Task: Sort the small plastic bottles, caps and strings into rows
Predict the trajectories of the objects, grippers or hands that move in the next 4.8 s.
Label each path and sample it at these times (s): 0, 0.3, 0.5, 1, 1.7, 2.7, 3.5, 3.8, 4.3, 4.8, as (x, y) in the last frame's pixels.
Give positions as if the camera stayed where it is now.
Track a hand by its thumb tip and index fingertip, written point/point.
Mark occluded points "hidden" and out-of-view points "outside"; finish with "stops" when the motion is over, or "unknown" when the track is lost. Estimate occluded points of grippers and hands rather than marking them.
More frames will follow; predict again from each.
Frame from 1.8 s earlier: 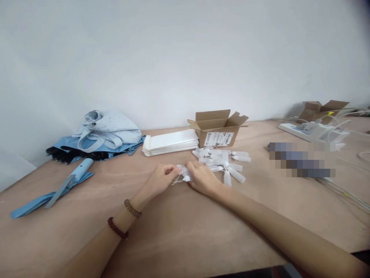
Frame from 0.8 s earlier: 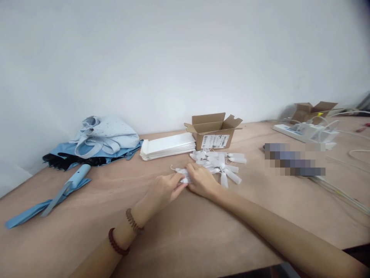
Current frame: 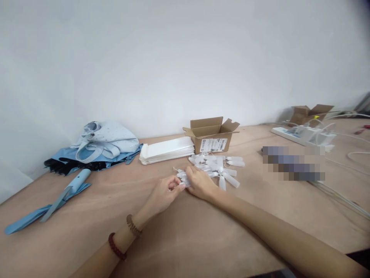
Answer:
handful of small white caps: hidden hidden hidden (164, 192) (168, 181) (169, 181) (167, 182) (167, 182) (167, 183) (165, 188)
bunch of thin white strings: (175, 170) (176, 171) (177, 192) (176, 180) (173, 190) (175, 187) (176, 183) (177, 184) (177, 186) (177, 182)
left hand: (184, 182)/(180, 191) (186, 181)/(180, 192) (184, 178)/(180, 194) (174, 178)/(172, 187) (182, 180)/(178, 186) (181, 182)/(181, 184) (181, 181)/(176, 190) (180, 179)/(175, 190) (181, 180)/(176, 188) (175, 178)/(171, 186)
right hand: (187, 183)/(186, 176) (188, 182)/(186, 175) (188, 184)/(186, 176) (191, 180)/(187, 174) (187, 174)/(184, 172) (187, 183)/(187, 175) (188, 185)/(187, 176) (188, 185)/(188, 175) (188, 185)/(188, 175) (189, 182)/(189, 174)

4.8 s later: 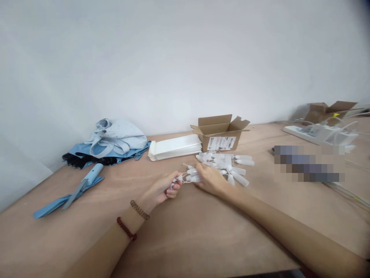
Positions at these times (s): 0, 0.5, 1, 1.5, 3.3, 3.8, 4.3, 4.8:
bunch of small translucent plastic bottles: (194, 175) (199, 166) (202, 164) (204, 161) (203, 163) (202, 164) (198, 173) (196, 179)
handful of small white caps: (174, 183) (164, 173) (164, 166) (173, 160) (157, 166) (161, 162) stops
bunch of thin white strings: (185, 178) (185, 166) (188, 163) (190, 160) (189, 162) (188, 162) (185, 179) (184, 190)
left hand: (183, 174)/(180, 182) (170, 165)/(172, 167) (169, 166)/(169, 171) (179, 161)/(180, 162) (161, 171)/(156, 163) (161, 166)/(157, 161) (168, 153)/(170, 157) (195, 170)/(196, 179)
right hand: (197, 178)/(196, 170) (200, 172)/(201, 165) (202, 170)/(204, 162) (204, 168)/(207, 162) (203, 169)/(205, 162) (203, 170)/(204, 163) (200, 177)/(198, 170) (198, 182)/(195, 177)

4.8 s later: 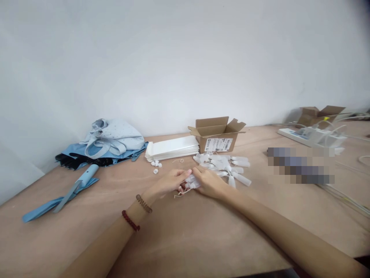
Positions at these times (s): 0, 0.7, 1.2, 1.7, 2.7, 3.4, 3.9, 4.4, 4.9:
bunch of small translucent plastic bottles: (193, 181) (196, 176) (199, 171) (202, 165) (221, 145) (196, 151) (199, 152) (199, 153) (204, 157)
bunch of thin white strings: (182, 192) (184, 183) (187, 175) (181, 161) (177, 162) stops
left hand: (192, 171)/(193, 180) (192, 182)/(185, 192) (187, 173)/(178, 181) (181, 159)/(177, 168) (215, 164)/(210, 157) (227, 175)/(220, 159) (231, 178)/(227, 164) (214, 168)/(214, 172) (202, 168)/(199, 155)
right hand: (195, 183)/(192, 178) (202, 176)/(195, 174) (205, 174)/(196, 166) (205, 170)/(200, 161) (218, 149)/(219, 143) (199, 155)/(198, 152) (204, 157)/(204, 153) (198, 160)/(201, 154) (204, 164)/(201, 150)

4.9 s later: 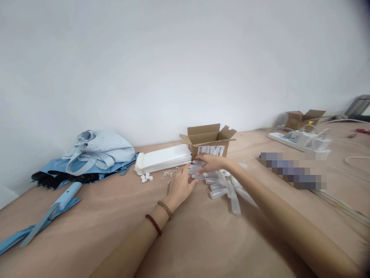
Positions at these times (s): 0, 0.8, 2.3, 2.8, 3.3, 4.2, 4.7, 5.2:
bunch of small white-capped bottles with strings: hidden hidden (228, 185) (211, 177) (186, 181) (189, 195) (187, 195) (196, 191)
left hand: (196, 180)/(192, 166) (198, 183)/(194, 171) (218, 196)/(216, 197) (209, 199)/(204, 198) (187, 183)/(188, 187) (180, 182)/(189, 180) (178, 179)/(191, 181) (177, 184)/(187, 186)
right hand: (198, 175)/(194, 160) (215, 173)/(209, 166) (247, 206)/(246, 210) (212, 170)/(215, 175) (190, 181)/(191, 181) (182, 208)/(179, 183) (180, 214)/(182, 193) (189, 201)/(191, 191)

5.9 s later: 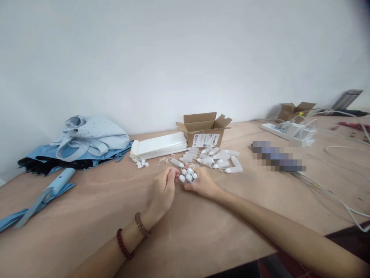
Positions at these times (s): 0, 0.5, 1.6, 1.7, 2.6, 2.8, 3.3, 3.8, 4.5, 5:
bunch of small white-capped bottles with strings: (188, 175) (187, 174) (187, 173) (187, 174) (187, 175) (187, 174) (187, 176) (187, 178) (185, 176) (183, 181)
left hand: (174, 170)/(179, 176) (178, 175)/(180, 180) (178, 176)/(179, 181) (178, 176)/(179, 181) (184, 180)/(185, 182) (185, 181)/(185, 183) (180, 178)/(182, 182) (180, 178)/(183, 179) (170, 174)/(171, 179) (174, 177)/(177, 181)
right hand: (185, 186)/(184, 178) (186, 178)/(184, 169) (188, 176)/(185, 169) (188, 176)/(185, 169) (190, 178)/(187, 172) (189, 179)/(185, 169) (187, 181)/(185, 171) (187, 182)/(185, 174) (189, 180)/(185, 172) (184, 184)/(181, 176)

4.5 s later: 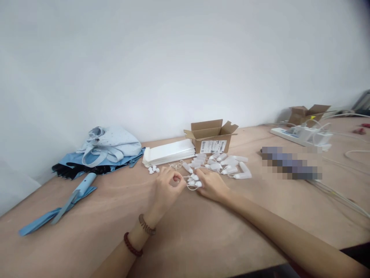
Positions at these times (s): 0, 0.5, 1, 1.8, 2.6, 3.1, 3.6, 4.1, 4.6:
left hand: (180, 178)/(182, 183) (184, 182)/(187, 185) (177, 177)/(177, 185) (188, 185)/(187, 182) (185, 184)/(186, 186) (184, 181)/(183, 191) (187, 184)/(182, 193) (186, 184)/(183, 193) (188, 188)/(186, 188)
right hand: (199, 185)/(194, 177) (194, 189)/(190, 181) (191, 190)/(187, 180) (192, 188)/(191, 181) (193, 189)/(193, 181) (193, 189)/(189, 181) (193, 192)/(191, 184) stops

